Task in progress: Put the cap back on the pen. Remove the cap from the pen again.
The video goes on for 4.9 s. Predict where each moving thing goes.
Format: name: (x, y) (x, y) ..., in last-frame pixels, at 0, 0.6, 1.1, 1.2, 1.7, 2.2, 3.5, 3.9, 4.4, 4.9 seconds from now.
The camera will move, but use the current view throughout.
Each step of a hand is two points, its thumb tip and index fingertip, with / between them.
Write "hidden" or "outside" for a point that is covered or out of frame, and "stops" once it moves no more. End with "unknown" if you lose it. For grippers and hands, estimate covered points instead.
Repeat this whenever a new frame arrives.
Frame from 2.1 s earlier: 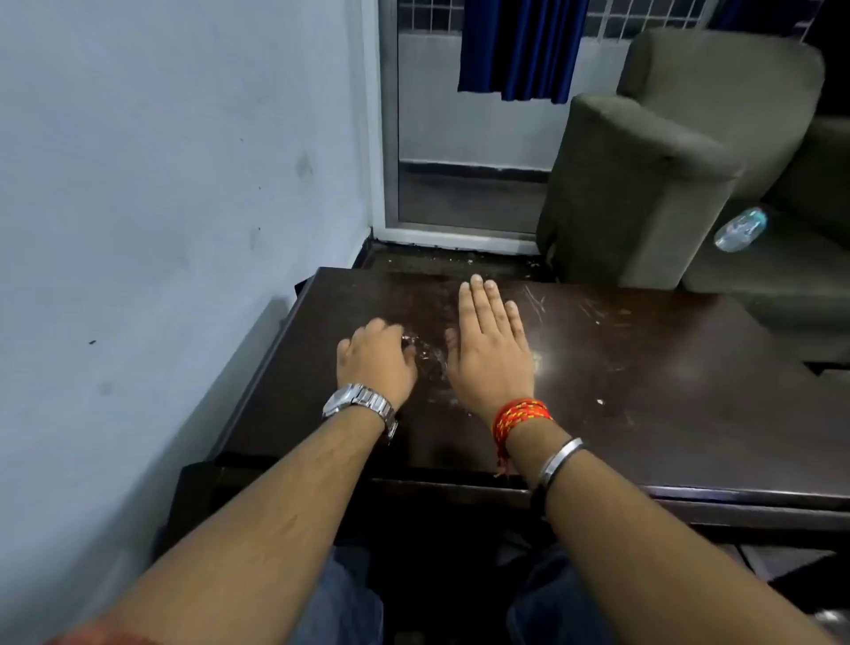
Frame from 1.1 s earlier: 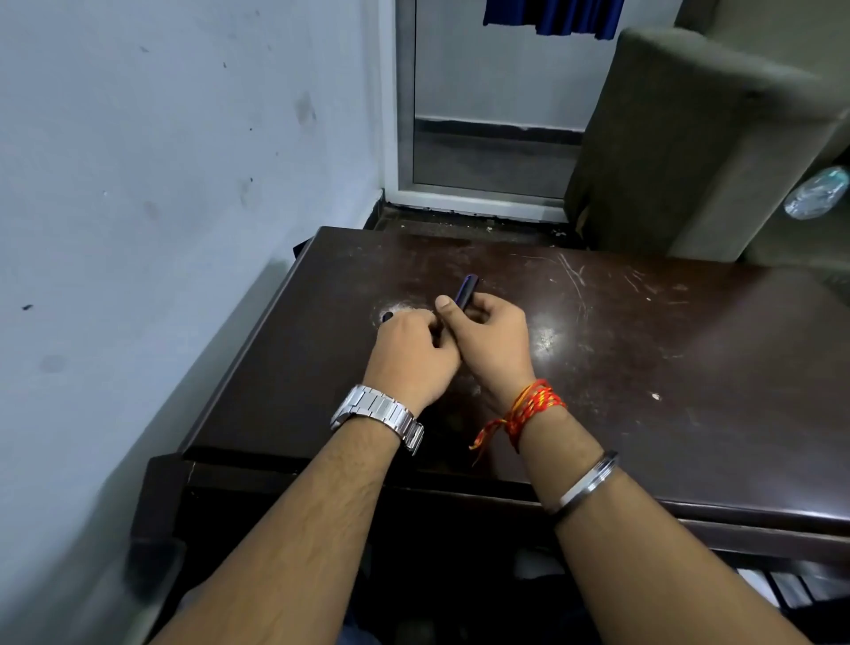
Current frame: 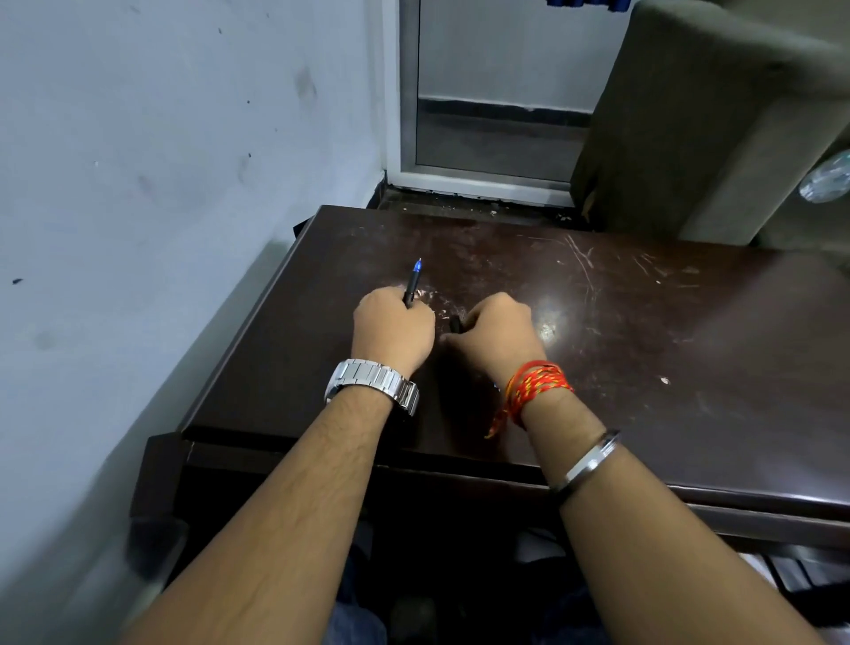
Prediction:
black pen barrel: (408, 301) (431, 312) (459, 320) (457, 320) (452, 323) (450, 324) (433, 342) (418, 343) (424, 346) (432, 336)
black pen cap with blue clip: (456, 326) (459, 338) (462, 348) stops
blue and black pen tip section: (416, 271) (448, 280) (478, 276) (478, 275) (469, 278) (467, 279) (500, 265) (469, 324) (473, 337) (478, 352)
blue ink refill: hidden hidden hidden hidden hidden hidden (463, 297) (427, 298) (432, 306) (451, 292)
left hand: (408, 306)/(411, 328) (441, 314)/(434, 309) (465, 323)/(460, 329) (463, 321)/(459, 326) (456, 322)/(451, 332) (452, 325)/(447, 340) (448, 335)/(447, 342) (424, 324)/(421, 336) (430, 328)/(430, 344) (444, 327)/(439, 337)
right hand: (442, 335)/(467, 343) (452, 309)/(457, 328) (457, 283)/(449, 298) (458, 279)/(449, 291) (450, 290)/(463, 278) (449, 286)/(465, 277) (487, 263)/(513, 259) (469, 328)/(468, 339) (470, 325)/(480, 341) (446, 294)/(446, 311)

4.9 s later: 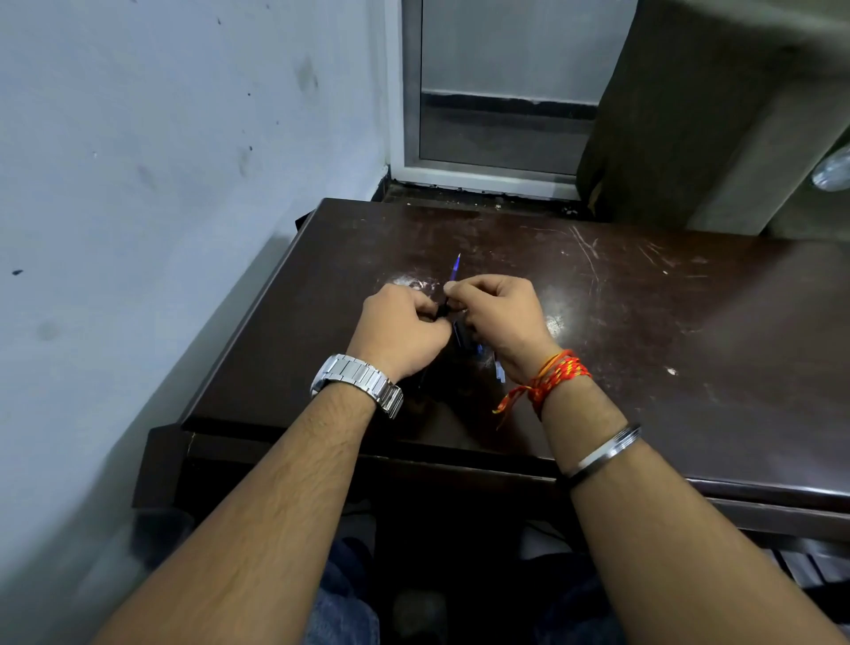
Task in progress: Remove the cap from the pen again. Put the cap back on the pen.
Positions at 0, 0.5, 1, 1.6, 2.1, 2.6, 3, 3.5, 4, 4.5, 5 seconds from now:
black pen barrel: (433, 327) (415, 314) (398, 309) (403, 316) (419, 308) (435, 313) (463, 320) (457, 310) (429, 297) (449, 308) (469, 320)
blue and black pen tip section: (478, 347) (478, 347) (478, 347) (478, 347) (478, 347) (478, 347) hidden hidden hidden (506, 265) (511, 235)
blue ink refill: (452, 281) (457, 298) (412, 298) stops
blue ink refill: (501, 349) (501, 349) (501, 349) (501, 349) (511, 341) (526, 331) (517, 254) (492, 255) (453, 259) (474, 274) (500, 283)
left hand: (445, 318)/(441, 328) (450, 310)/(449, 321) (402, 329)/(395, 331) (409, 329)/(397, 328) (433, 312)/(425, 323) (454, 307)/(449, 332) (487, 322)/(506, 324) (477, 315)/(491, 318) (442, 291)/(454, 285) (462, 311)/(475, 308) (481, 323)/(499, 324)
right hand: (447, 284)/(447, 301) (460, 273)/(456, 297) (459, 285)/(454, 296) (488, 295)/(483, 309) (519, 329)/(527, 329) (514, 314)/(525, 320) (511, 255)/(508, 252) (476, 278)/(475, 284) (474, 324)/(475, 326) (498, 274)/(490, 276) (502, 251)/(496, 239)

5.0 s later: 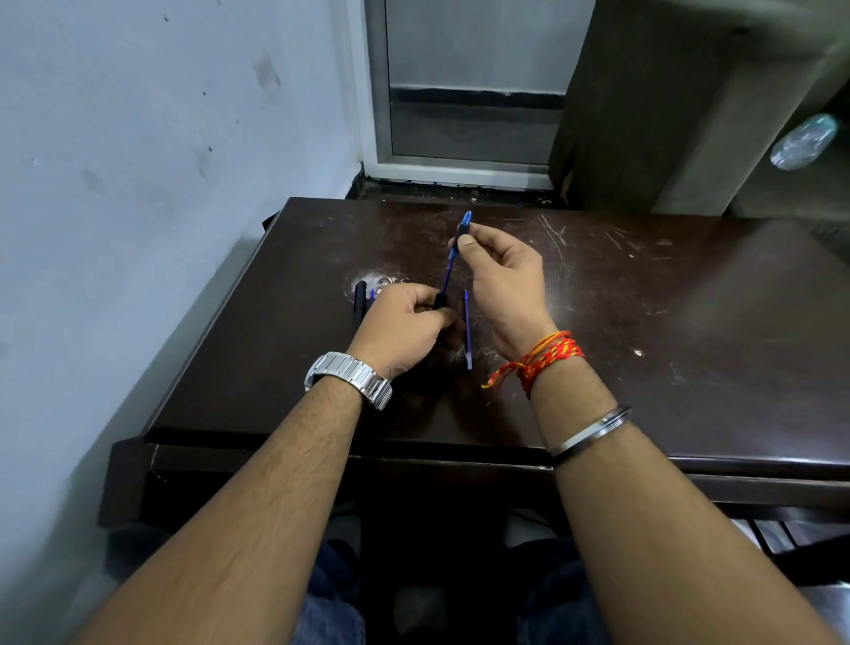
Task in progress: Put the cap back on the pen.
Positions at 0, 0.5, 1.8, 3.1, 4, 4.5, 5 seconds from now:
blue and black pen tip section: (464, 225) (458, 227) (445, 247) stops
left hand: (447, 315)/(464, 315) (447, 312)/(462, 308) (441, 300)/(453, 290) (456, 308)/(428, 283) (443, 307)/(431, 283) (444, 305)/(430, 281) (446, 306)/(424, 280)
right hand: (464, 242)/(458, 231) (461, 243)/(450, 237) (434, 262)/(432, 257) (432, 265)/(431, 259) (430, 267)/(429, 261) stops

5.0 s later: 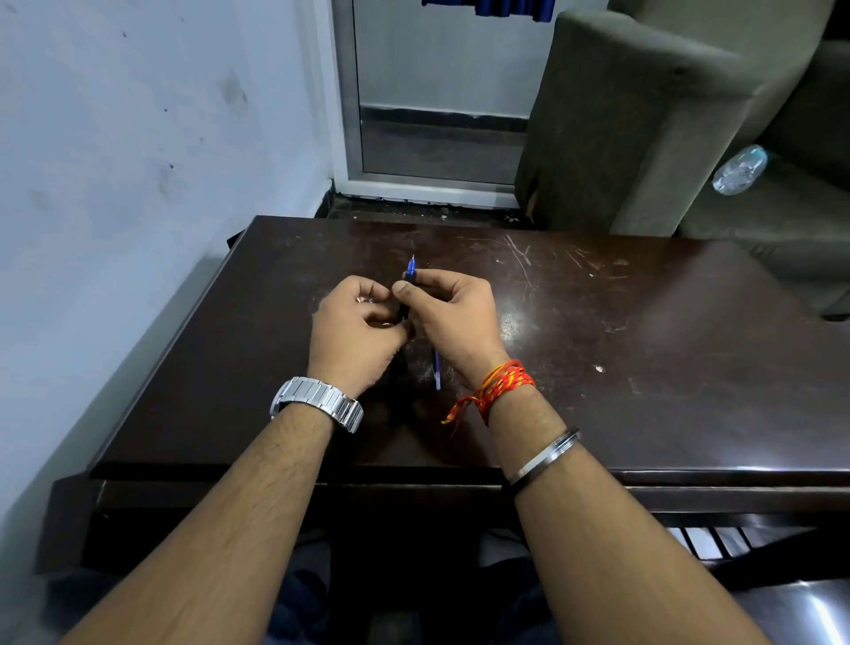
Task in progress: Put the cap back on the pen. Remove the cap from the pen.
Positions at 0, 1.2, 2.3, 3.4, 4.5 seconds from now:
black pen barrel: (402, 319) (371, 317) (404, 331) (403, 324) (428, 352)
black pen cap with blue clip: hidden (389, 344) (433, 264) (417, 280) (425, 316)
blue and black pen tip section: (410, 271) (373, 264) hidden hidden hidden
left hand: (413, 327)/(391, 302) (387, 312)/(368, 295) (416, 336)/(412, 316) (406, 322)/(386, 310) (435, 352)/(430, 355)
right hand: (398, 287)/(396, 289) (389, 355)/(408, 352) (427, 269)/(422, 262) (404, 284)/(412, 266) (451, 323)/(443, 321)

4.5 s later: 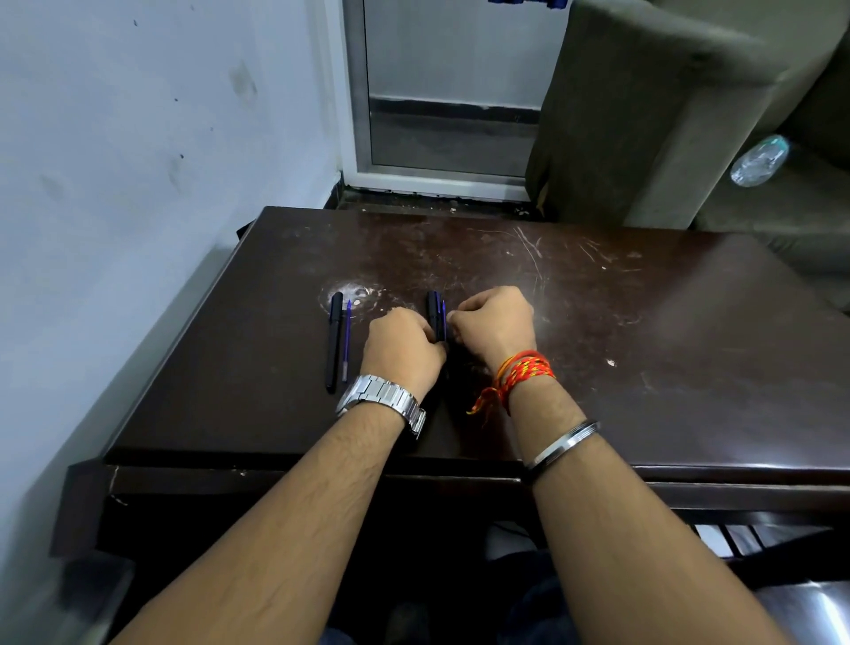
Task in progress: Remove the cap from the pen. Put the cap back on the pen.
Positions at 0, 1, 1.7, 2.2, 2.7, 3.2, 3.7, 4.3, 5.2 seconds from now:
black pen barrel: (332, 356) (362, 296) (410, 300) (365, 291) (384, 322) (398, 312) (410, 309) stops
black pen cap with blue clip: (336, 309) (370, 263) (439, 262) (449, 262) (396, 334) stops
blue and black pen tip section: hidden hidden hidden (377, 253) (401, 291) (418, 274) (420, 265) stops
left hand: (444, 343)/(439, 347) (360, 287)/(366, 300) (430, 285)/(436, 284) (401, 292)/(389, 306) (398, 336)/(379, 345) (407, 310)/(403, 331) (420, 315)/(406, 334) (424, 315)/(416, 327) (423, 316)/(417, 325)
right hand: (460, 315)/(452, 312) (427, 287)/(423, 304) (430, 264)/(420, 280) (446, 254)/(439, 267) (424, 281)/(426, 291) (399, 281)/(408, 295) (415, 275)/(403, 289) (421, 279)/(427, 259) (407, 274)/(424, 269)

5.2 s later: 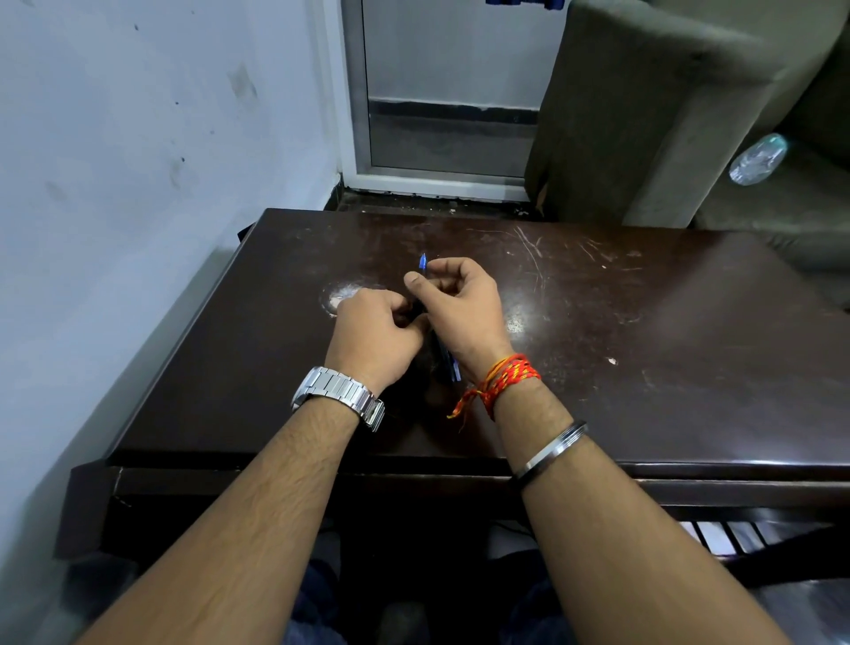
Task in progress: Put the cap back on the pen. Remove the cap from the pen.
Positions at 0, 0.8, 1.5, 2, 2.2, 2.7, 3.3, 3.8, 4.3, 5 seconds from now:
black pen barrel: (413, 313) (415, 310) (414, 308) (413, 310) (413, 310) (413, 313) (376, 305) (366, 302) (381, 307) (399, 311)
blue and black pen tip section: (421, 267) (429, 265) (424, 262) (425, 263) (425, 261) (461, 233) (442, 279) (426, 324) (420, 341) (420, 341)
blue ink refill: hidden hidden hidden hidden hidden (434, 277) (388, 266) (370, 262) (389, 269) (452, 261)
left hand: (425, 316)/(419, 325) (428, 319)/(424, 314) (426, 316)/(424, 312) (427, 317)/(425, 312) (425, 314)/(421, 317) (428, 313)/(428, 311) (388, 293)/(393, 305) (378, 289)/(382, 303) (396, 293)/(398, 300) (409, 306)/(412, 323)
right hand: (408, 274)/(425, 269) (421, 278)/(427, 263) (423, 278)/(425, 260) (420, 282)/(421, 262) (403, 267)/(420, 263) (446, 248)/(454, 237) (430, 286)/(441, 285) (418, 333)/(433, 332) (422, 276)/(436, 318) (457, 245)/(451, 260)

